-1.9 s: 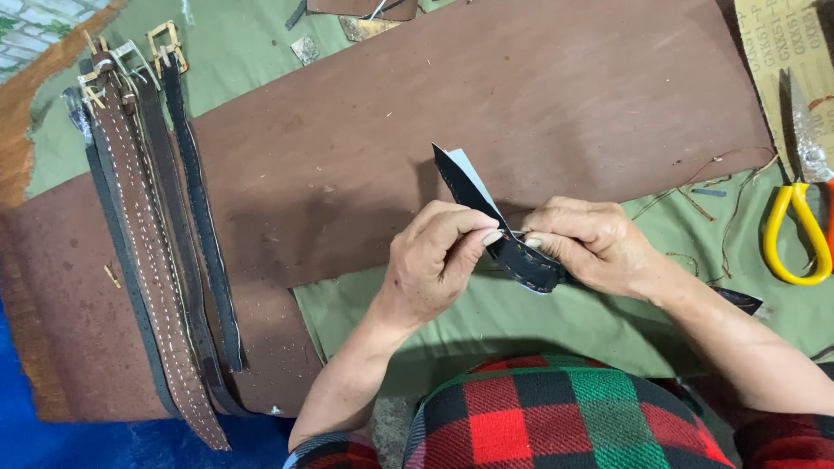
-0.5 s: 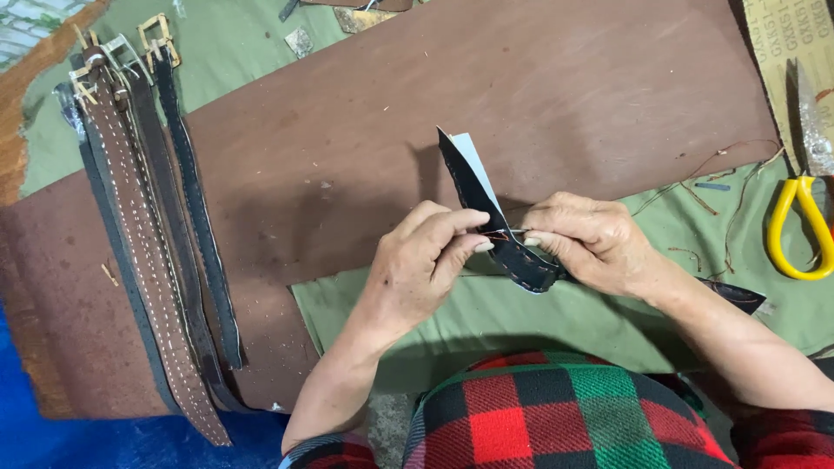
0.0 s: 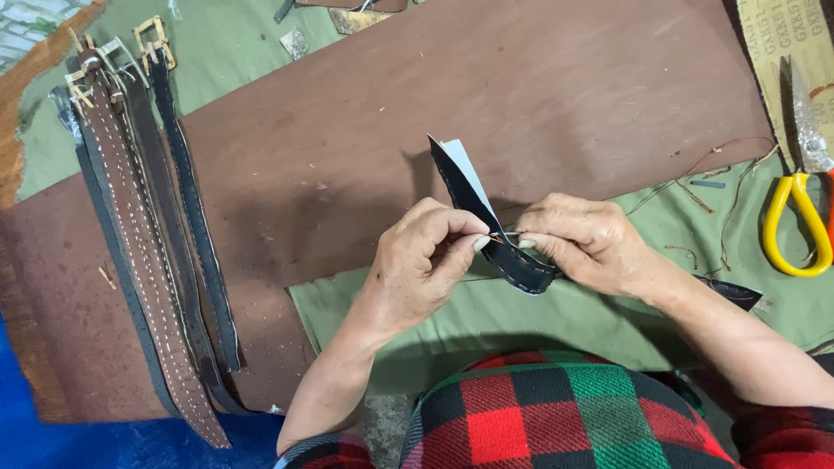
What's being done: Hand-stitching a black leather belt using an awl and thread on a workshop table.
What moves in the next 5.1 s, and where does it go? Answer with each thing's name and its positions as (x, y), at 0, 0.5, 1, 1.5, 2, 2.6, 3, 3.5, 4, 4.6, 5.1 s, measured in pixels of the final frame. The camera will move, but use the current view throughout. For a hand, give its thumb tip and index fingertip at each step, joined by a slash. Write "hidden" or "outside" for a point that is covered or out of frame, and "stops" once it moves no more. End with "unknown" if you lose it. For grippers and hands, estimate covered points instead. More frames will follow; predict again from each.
black leather belt strip: (528, 274) (523, 282) (522, 283) (518, 279) (517, 281) (518, 281) (517, 283) (512, 290) (504, 295) (513, 293) (506, 295)
brown stitching thread: (496, 238) (492, 243) (494, 246) (474, 247) (488, 245) (487, 242) (466, 281) (483, 251) stops
left hand: (479, 237)/(484, 230) (476, 231)/(483, 229) (484, 228)/(488, 227) (480, 268)/(474, 223) (468, 246)/(478, 240) (482, 259)/(477, 230) (478, 253)/(480, 251) (474, 243)/(479, 244) (481, 238)/(482, 244) (466, 248)/(470, 245) (486, 246)/(494, 243)
right hand: (521, 239)/(505, 235) (517, 243)/(500, 239) (523, 240)/(517, 235) (522, 232)/(518, 229) (520, 234)/(518, 230) (521, 233)/(517, 230) (518, 233)/(516, 229) (514, 236)/(513, 232) (513, 236)/(516, 237) stops

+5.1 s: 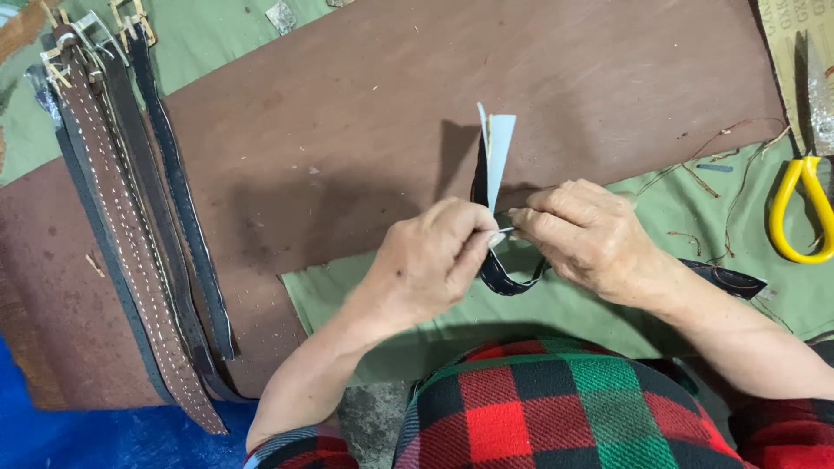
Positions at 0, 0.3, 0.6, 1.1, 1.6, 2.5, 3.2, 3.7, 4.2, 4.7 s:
black leather belt strip: (506, 285) (514, 267) (515, 266) (513, 268) (511, 278) (506, 276) (499, 287) (502, 290) (525, 245) (523, 199)
wooden-handled awl: (509, 229) (524, 217) (517, 221) (513, 221) (507, 232) (512, 233) (505, 247) (512, 239) (497, 183) (512, 102)
brown stitching thread: (487, 235) (489, 235) (483, 237) (474, 269) (482, 257) (492, 239) (491, 251) (506, 269) stops
left hand: (486, 234)/(494, 230) (470, 241)/(477, 234) (480, 258)/(476, 217) (463, 250)/(490, 229) (467, 239)/(475, 236) (482, 236)/(476, 229) (485, 241)/(471, 242) (479, 246)/(470, 230) (455, 150)/(455, 148) (446, 101)/(447, 104)
right hand: (515, 222)/(522, 226) (531, 216)/(529, 215) (536, 220)/(520, 212) (534, 220)/(523, 215) (533, 229)/(518, 226) (544, 235)/(523, 225) (529, 243)/(512, 238) (533, 215)/(522, 219) (511, 185)/(503, 192) (515, 108)/(528, 99)

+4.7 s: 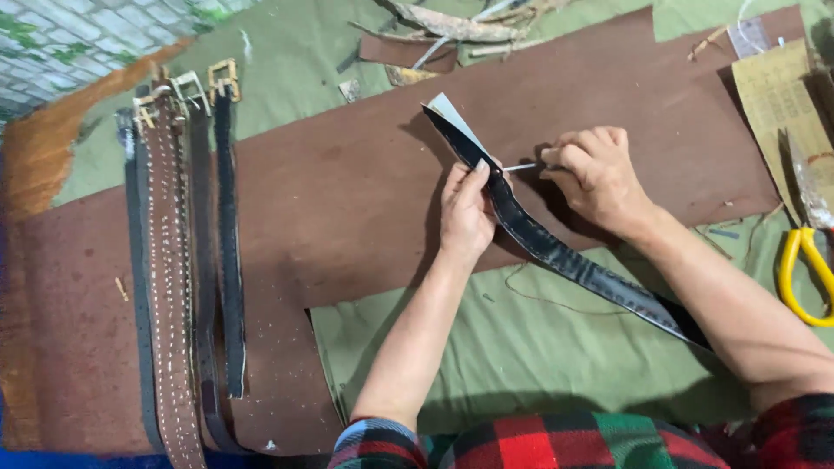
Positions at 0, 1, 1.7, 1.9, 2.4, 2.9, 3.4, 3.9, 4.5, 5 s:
black leather belt strip: (547, 250) (548, 259) (547, 257) (549, 258) (549, 258) (540, 239) (535, 241) (525, 240) stops
wooden-handled awl: (542, 165) (552, 185) (549, 181) (550, 190) (549, 174) (591, 128) (567, 112) stops
brown stitching thread: (547, 301) (547, 301) (547, 301) (547, 301) (547, 301) (547, 301) (547, 301) (509, 244) (511, 245) (506, 237)
left hand: (484, 162)/(484, 166) (481, 165)/(486, 164) (482, 166)/(488, 162) (478, 167)/(484, 162) (492, 170)/(498, 164) (444, 154)/(450, 151) (454, 154)/(465, 147) (462, 156)/(472, 148) (469, 157)/(475, 152) (463, 157)/(470, 147)
right hand: (541, 174)/(554, 167) (547, 196)/(547, 176) (554, 187)/(554, 171) (546, 200)/(546, 179) (561, 177)/(557, 169) (585, 146)/(594, 118) (505, 167)/(499, 154) (476, 170)/(475, 166) (494, 156)/(488, 158) (480, 163)/(472, 154)

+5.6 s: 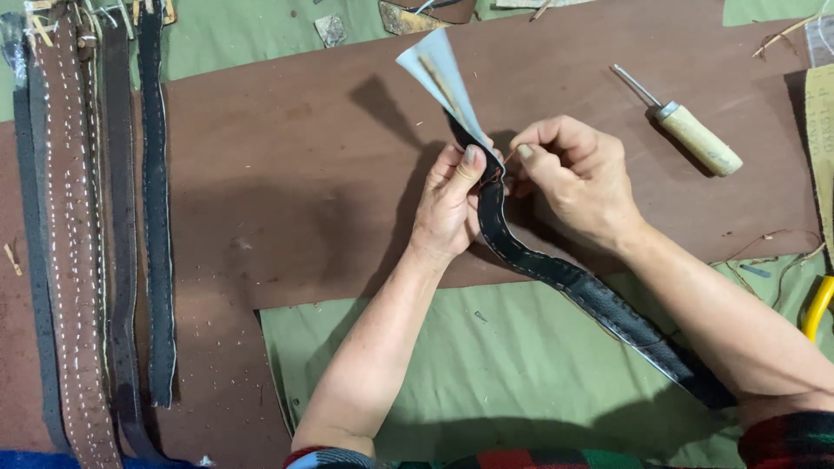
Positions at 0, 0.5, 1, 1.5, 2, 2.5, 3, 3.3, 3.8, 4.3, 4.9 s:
black leather belt strip: (542, 266) (543, 266) (545, 270) (547, 271) (553, 262) (549, 264) (554, 265) (552, 273) (557, 271) (558, 257) (504, 154)
brown stitching thread: (508, 159) (503, 168) (560, 288) (562, 290) (561, 291) (517, 146) (554, 288) (534, 138) (523, 142) (523, 142) hidden
left hand: (479, 148)/(489, 142) (475, 151)/(488, 142) (480, 156)/(490, 152) (485, 156)/(494, 149) (497, 151)/(502, 141) (480, 149)/(491, 138) (492, 153)/(501, 140) (491, 157)/(503, 148) (478, 152)/(488, 146) (475, 138)/(478, 132) (491, 141)/(484, 164)
right hand: (521, 147)/(512, 145) (505, 168)/(497, 154) (566, 111)/(561, 102) (514, 172)/(510, 170) (526, 150)/(520, 147) (555, 132)/(537, 102) (527, 149)/(517, 153) (565, 114)/(558, 112) (569, 110)/(578, 127) (539, 161)/(546, 151) (499, 188)/(515, 183)

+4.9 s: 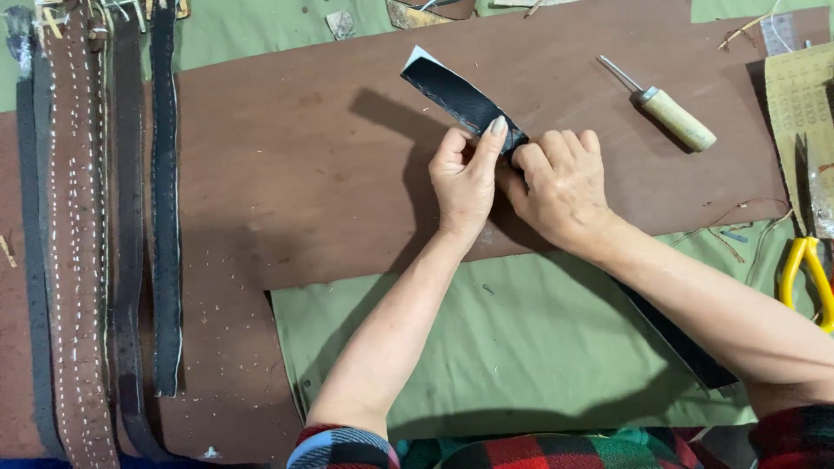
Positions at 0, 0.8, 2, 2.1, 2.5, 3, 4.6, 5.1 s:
black leather belt strip: (511, 138) (582, 227) (556, 228) (557, 228) (562, 232) (564, 232) (567, 230) (575, 225)
brown stitching thread: hidden hidden (449, 301) (450, 301) (449, 303) (460, 287) hidden (668, 123)
left hand: (500, 124)/(492, 147) (497, 130)/(492, 145) (486, 132)/(493, 121) (488, 132)/(495, 122) (491, 136)/(499, 130) (489, 130)/(501, 125) (479, 125)/(486, 117) (502, 132)/(499, 133)
right hand: (504, 172)/(521, 166) (509, 257)/(513, 171) (518, 127)/(513, 121) (520, 127)/(514, 125) (534, 126)/(529, 130) (534, 125)/(519, 119) unknown

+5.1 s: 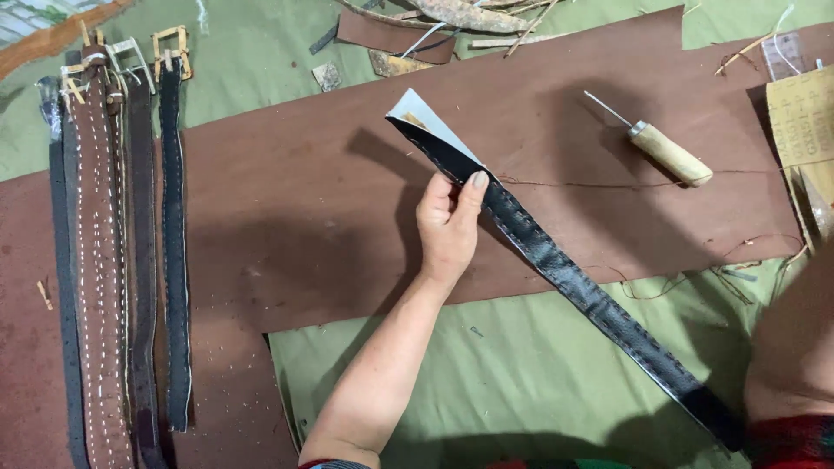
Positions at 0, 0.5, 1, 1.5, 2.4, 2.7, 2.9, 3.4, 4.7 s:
black leather belt strip: (559, 268) (552, 266) (573, 261) (569, 257) (565, 262) (563, 263) (563, 263) (575, 278) (515, 217)
wooden-handled awl: hidden hidden hidden hidden (584, 162) (564, 171) (561, 172) (525, 218) (508, 184)
brown stitching thread: (625, 185) (686, 165) stops
right hand: (684, 84)/(714, 57) (477, 168)/(484, 150) (500, 149)/(486, 138) (491, 185)/(491, 178) (570, 160)/(531, 149) (544, 174)/(511, 166) (538, 175)/(509, 170) (540, 220)/(507, 203) (534, 207)/(515, 190)

